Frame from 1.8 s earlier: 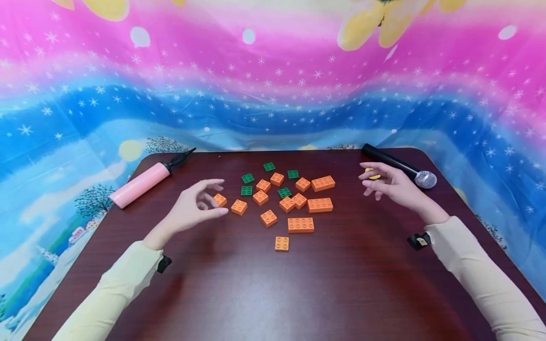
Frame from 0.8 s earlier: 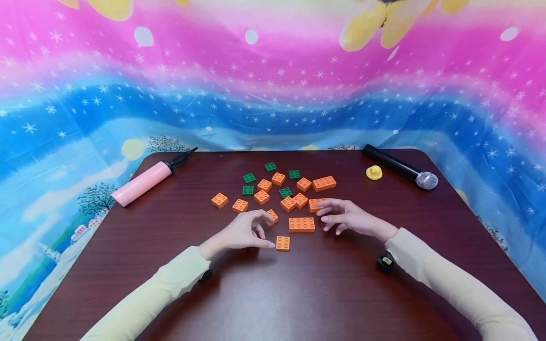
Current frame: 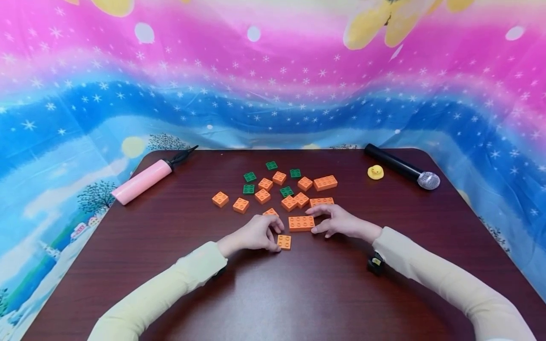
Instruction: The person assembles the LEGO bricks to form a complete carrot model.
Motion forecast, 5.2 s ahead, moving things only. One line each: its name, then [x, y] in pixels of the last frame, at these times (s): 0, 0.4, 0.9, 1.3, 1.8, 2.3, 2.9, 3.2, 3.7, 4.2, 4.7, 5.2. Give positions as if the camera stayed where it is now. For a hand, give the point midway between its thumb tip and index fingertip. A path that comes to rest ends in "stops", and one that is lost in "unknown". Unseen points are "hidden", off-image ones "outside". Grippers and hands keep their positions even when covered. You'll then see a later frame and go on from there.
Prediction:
long orange brick: [301, 224] [301, 222] [302, 224] [299, 226] [290, 233] [287, 238] stops
right hand: [304, 220] [303, 221] [305, 222] [301, 223] [291, 232] [290, 237] stops

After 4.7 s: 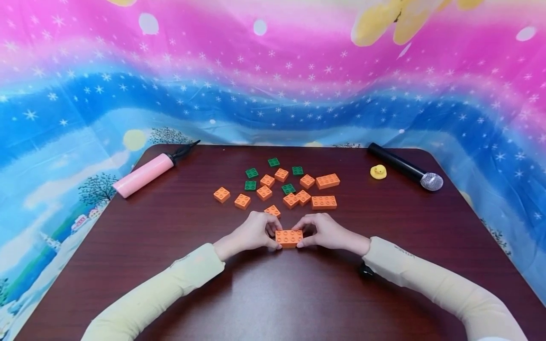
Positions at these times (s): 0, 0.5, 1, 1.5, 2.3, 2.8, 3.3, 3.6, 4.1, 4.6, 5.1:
long orange brick: [324, 202] [324, 202] [324, 202] [324, 202] [324, 202] [322, 205] [316, 210] [310, 220] [305, 229] stops
right hand: [289, 238] [289, 238] [314, 198] [328, 195] [323, 200] [322, 204] [316, 209] [311, 218] [306, 229] stops

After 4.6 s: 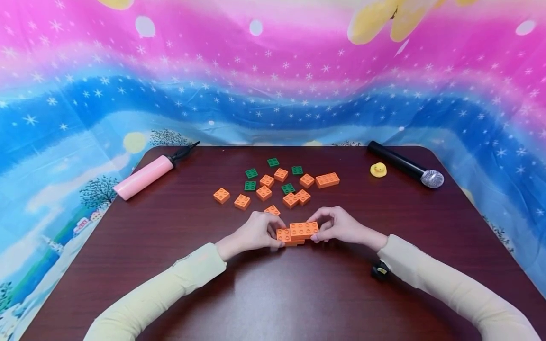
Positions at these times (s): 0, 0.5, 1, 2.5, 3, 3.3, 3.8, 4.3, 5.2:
right hand: [306, 230] [305, 231] [305, 233] [291, 232] [291, 232] [293, 229] [324, 186] [331, 177] [325, 184]

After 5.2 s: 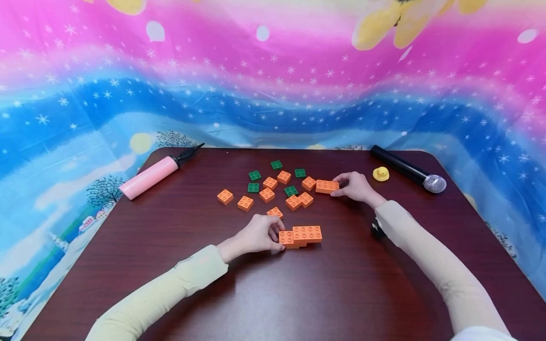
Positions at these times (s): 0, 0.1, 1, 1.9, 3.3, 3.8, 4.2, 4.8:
long orange brick: [328, 187] [325, 185] [301, 206] [305, 205] [286, 232] [285, 234] stops
right hand: [327, 187] [326, 186] [300, 208] [304, 208] [284, 231] [283, 234] stops

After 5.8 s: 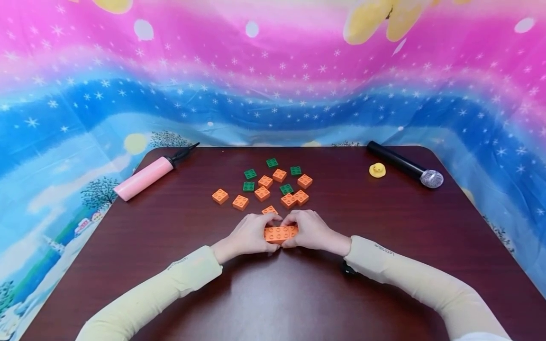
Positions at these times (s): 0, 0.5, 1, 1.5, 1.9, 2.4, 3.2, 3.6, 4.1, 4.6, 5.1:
orange square brick: [241, 202] [241, 202] [241, 202] [241, 202] [241, 202] [241, 202] [241, 202] [240, 201] [241, 201] [256, 202] [264, 224]
left hand: [277, 233] [277, 234] [275, 237] [274, 239] [274, 239] [275, 235] [241, 201] [237, 202] [238, 202] [254, 204] [262, 223]
right hand: [277, 237] [278, 237] [280, 236] [281, 236] [295, 235] stops

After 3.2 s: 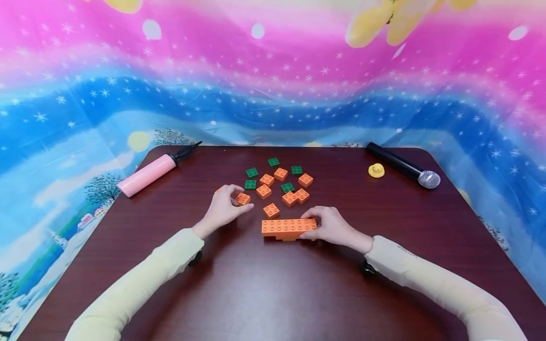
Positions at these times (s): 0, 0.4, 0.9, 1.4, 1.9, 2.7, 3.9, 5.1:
orange square brick: [243, 199] [243, 198] [244, 198] [259, 199] [267, 220] stops
left hand: [244, 198] [239, 199] [241, 199] [256, 201] [265, 219] [268, 221] stops

